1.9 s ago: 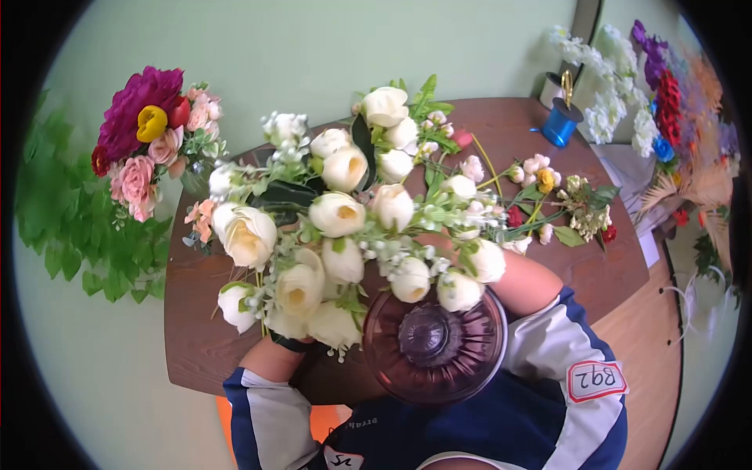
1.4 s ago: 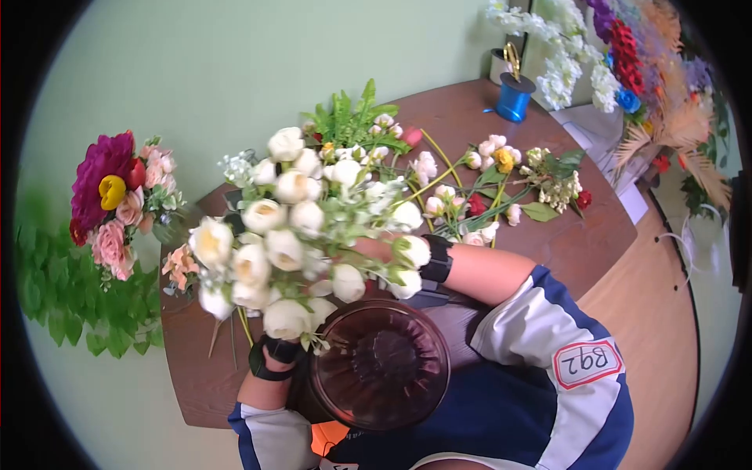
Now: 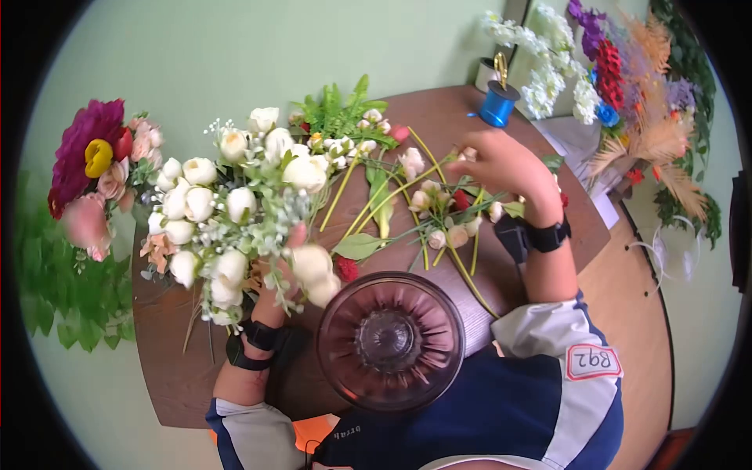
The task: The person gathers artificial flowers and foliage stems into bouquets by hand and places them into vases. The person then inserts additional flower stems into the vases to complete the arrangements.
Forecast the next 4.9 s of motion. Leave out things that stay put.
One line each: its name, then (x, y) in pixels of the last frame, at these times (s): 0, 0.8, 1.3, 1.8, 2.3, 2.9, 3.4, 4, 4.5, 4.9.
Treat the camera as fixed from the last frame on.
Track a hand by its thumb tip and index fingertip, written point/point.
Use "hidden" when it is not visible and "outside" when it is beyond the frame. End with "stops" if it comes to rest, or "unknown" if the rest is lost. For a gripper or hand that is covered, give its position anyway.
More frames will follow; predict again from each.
white rose bouquet: (241, 211) (274, 216) (283, 210) (304, 216) (300, 221) (262, 254) (260, 262) (234, 239) (202, 231) (207, 227)
white berry sprig with leaves: hidden outside (573, 44) (428, 61) (391, 94) (292, 135) (290, 175) (230, 145) (181, 144) (184, 142)
small red flower stem: (563, 200) outside (527, 90) (552, 202) stops
left hand: (299, 227)/(296, 249) (290, 263)/(283, 249) (296, 259)/(289, 244) (305, 267)/(296, 250) (320, 248)/(312, 230) (295, 276)/(287, 244) (299, 293)/(289, 253) (267, 273)/(268, 248) (266, 233)/(263, 224) (258, 223)/(263, 223)
right hand: (456, 164)/(464, 155) (509, 64)/(507, 49) (528, 59)/(529, 39) (340, 147)/(331, 138) (324, 179)/(308, 172) (309, 239)/(299, 219) (356, 251)/(295, 132) (400, 95)/(398, 76) (362, 158)/(354, 142) (388, 146)/(372, 125)

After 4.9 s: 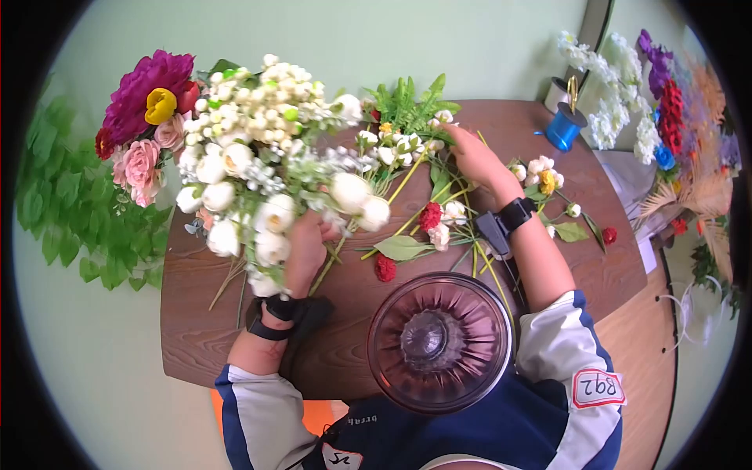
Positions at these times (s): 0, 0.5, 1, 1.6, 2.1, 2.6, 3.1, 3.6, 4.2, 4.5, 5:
white rose bouquet: (264, 194) (303, 205) (300, 215) (304, 206) (293, 199) (310, 186) (350, 174) (354, 189) (363, 165) (378, 165) (388, 152)
white berry sprig with leaves: (256, 106) (310, 109) (314, 129) (333, 112) (344, 116) (380, 108) (456, 131) (462, 125) (470, 119) (478, 148) (469, 114)
dusty red tulip: hidden hidden hidden (474, 138) (442, 125) (427, 145) (377, 202) (402, 199) (393, 176) (416, 162) (405, 184)
left hand: (318, 200)/(323, 201) (338, 221)/(344, 213) (324, 239)/(326, 206) (313, 242)/(338, 211) (327, 218)/(334, 223) (342, 227)/(333, 209) (371, 226)/(359, 202) (380, 241)/(373, 209) (382, 240)/(382, 215) (362, 221)/(378, 229) (351, 207)/(375, 209)
right hand: (457, 148)/(444, 125) (476, 155)/(467, 151) (482, 138)/(483, 137) (553, 99)/(558, 91) (612, 111)/(613, 99) (629, 136)/(638, 122) (537, 176)/(546, 146) (471, 194)/(461, 173) (477, 151)/(479, 139) (469, 133)/(467, 126) (466, 142)/(464, 135)

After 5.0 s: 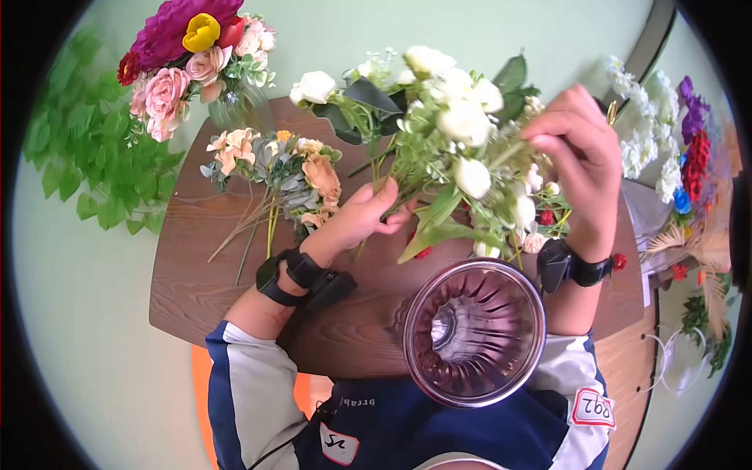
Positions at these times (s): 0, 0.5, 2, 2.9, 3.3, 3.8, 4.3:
white rose bouquet: (435, 129) (409, 134) (344, 163) (336, 195) (342, 183) (342, 166) (338, 153)
white berry sprig with leaves: (523, 112) (524, 100) (454, 154) (443, 115) (426, 105) (471, 121) (477, 163)
dusty red tulip: (499, 159) hidden (329, 188) (359, 161) (326, 120) (402, 149) (383, 15)
left hand: (388, 177)/(408, 185) (419, 240)/(421, 199) (383, 198)/(384, 192) (388, 240)/(392, 232) (364, 245)/(368, 235) (389, 214)/(391, 176) (387, 214)/(390, 184)
right hand: (534, 136)/(534, 129) (498, 141)/(507, 134) (461, 211)/(435, 185) (462, 208)/(435, 198) (435, 215)/(413, 186) (527, 148)/(556, 47) (384, 39)/(355, 5)

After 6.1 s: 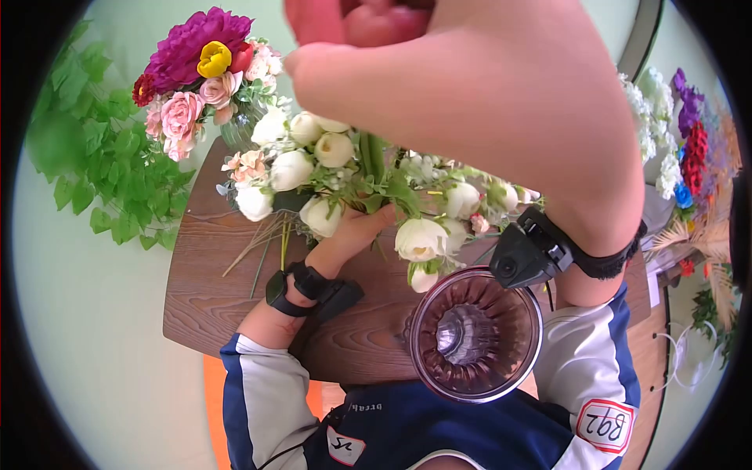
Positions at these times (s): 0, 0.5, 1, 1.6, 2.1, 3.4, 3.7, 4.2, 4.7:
white rose bouquet: (353, 182) (324, 141) (356, 176) (358, 152) (350, 160) (335, 169) (319, 162) (311, 157) (336, 174)
white berry sprig with leaves: hidden hidden (450, 146) (455, 124) hidden (382, 99) (338, 92) (332, 89) (354, 98)
dusty red tulip: (382, 23) (378, 23) (373, 122) outside (369, 32) (177, 110) (152, 142) (161, 144) (155, 148)
pale pink blossom stem: hidden hidden hidden hidden hidden hidden (520, 189) (526, 139) (526, 170)
left hand: (389, 204)/(395, 194) (368, 171)/(391, 182) (385, 217)/(398, 203) (362, 194)/(397, 189) (393, 216)/(396, 185) (360, 215)/(371, 192) (355, 185)/(358, 186) (350, 164)/(350, 198) (368, 183)/(362, 209)
right hand: (320, 71)/(388, 48) (290, 4)/(360, 8) (315, 2)/(372, 8) (333, 14)/outside (330, 63)/(341, 37) (519, 183)/(519, 168) (526, 212)/(529, 200) (540, 154)/(536, 147) (543, 149)/(544, 145)

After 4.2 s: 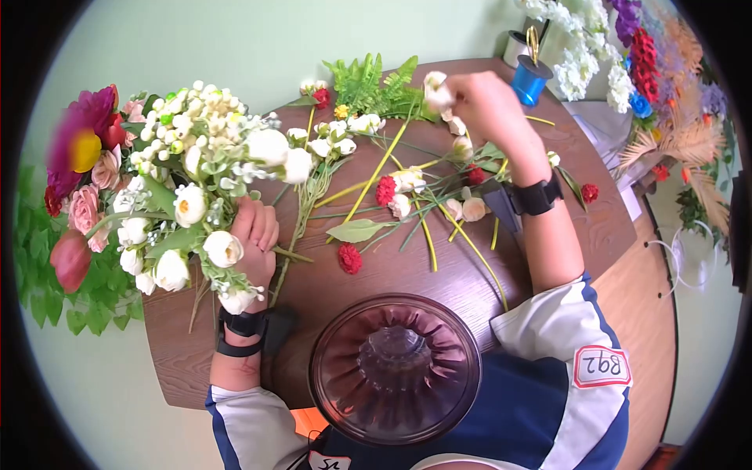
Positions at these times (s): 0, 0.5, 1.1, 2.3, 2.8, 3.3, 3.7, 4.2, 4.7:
white rose bouquet: (197, 206) (229, 211) (127, 211) (77, 227) (95, 233) (169, 231) (260, 207) (220, 192) (195, 190)
white berry sprig with leaves: (194, 127) (218, 125) (110, 117) (47, 150) (64, 135) (194, 130) (321, 122) (265, 94) (252, 95)
dusty red tulip: (71, 260) (67, 266) hidden hidden hidden (40, 285) (141, 233) (146, 139) (135, 113)
green fern bunch: (376, 89) (376, 89) (376, 89) (380, 32) outside outside hidden hidden hidden
pale pink blossom stem: (437, 92) (448, 126) (448, 126) hidden hidden hidden hidden hidden hidden
left hand: (239, 195)/(251, 231) (264, 207)/(266, 237) (171, 197)/(181, 230) (111, 226)/(115, 234) (129, 225)/(135, 245) (169, 272)/(195, 227) (289, 225)/(284, 202) (268, 203)/(267, 208) (245, 203)/(271, 208)
right hand: (456, 104)/(449, 98) (456, 98)/(457, 93) (412, 159)/(410, 153) (383, 73)/(390, 71) (456, 20)/(456, 20) (419, 47)/(425, 43) (403, 82)/(403, 79) (467, 48)/(477, 45) (267, 118)/(265, 114)

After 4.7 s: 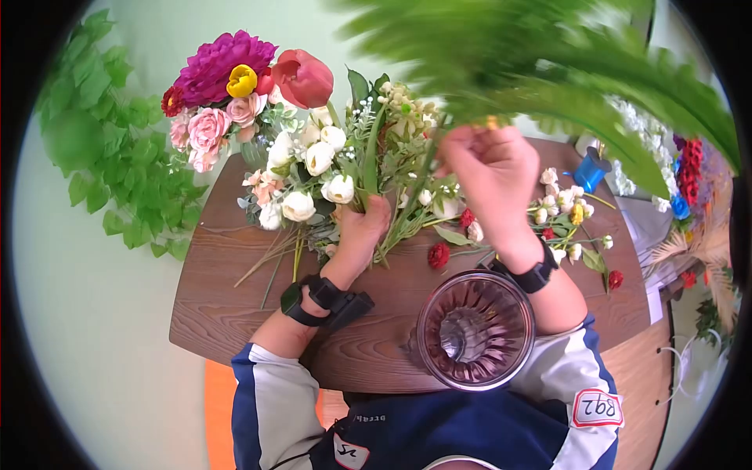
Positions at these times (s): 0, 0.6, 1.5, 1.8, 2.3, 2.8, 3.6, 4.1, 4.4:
white rose bouquet: (329, 164) (329, 211) (317, 217) (337, 192) (391, 173) (408, 215) (403, 200) (380, 191) (379, 200)
white berry sprig with leaves: (405, 115) (442, 156) (429, 150) hidden hidden hidden (303, 227) (287, 215) (289, 218)
dusty red tulip: (303, 79) (310, 66) (295, 98) (436, 78) (523, 96) (531, 68) (482, 73) (502, 62) (445, 80)
green fern bunch: (529, 59) (349, 129) (350, 131) (467, 127) (499, 143) (444, 112) (388, 95) (372, 82) (361, 80)
left hand: (373, 192)/(384, 206) (404, 206)/(395, 181) (386, 202)/(380, 194) (394, 213)/(393, 199) (415, 227)/(410, 211) (382, 244)/(391, 228) (416, 243)/(411, 231) (400, 247)/(395, 236) (401, 250)/(397, 241)
right hand: (448, 139)/(447, 136) (391, 191)/(398, 188) (396, 229)/(400, 230) (400, 212)/(395, 201) (390, 224)/(384, 205) (422, 241)/(416, 224) (471, 129)/(476, 128) (430, 116)/(434, 117) (413, 118)/(426, 115)

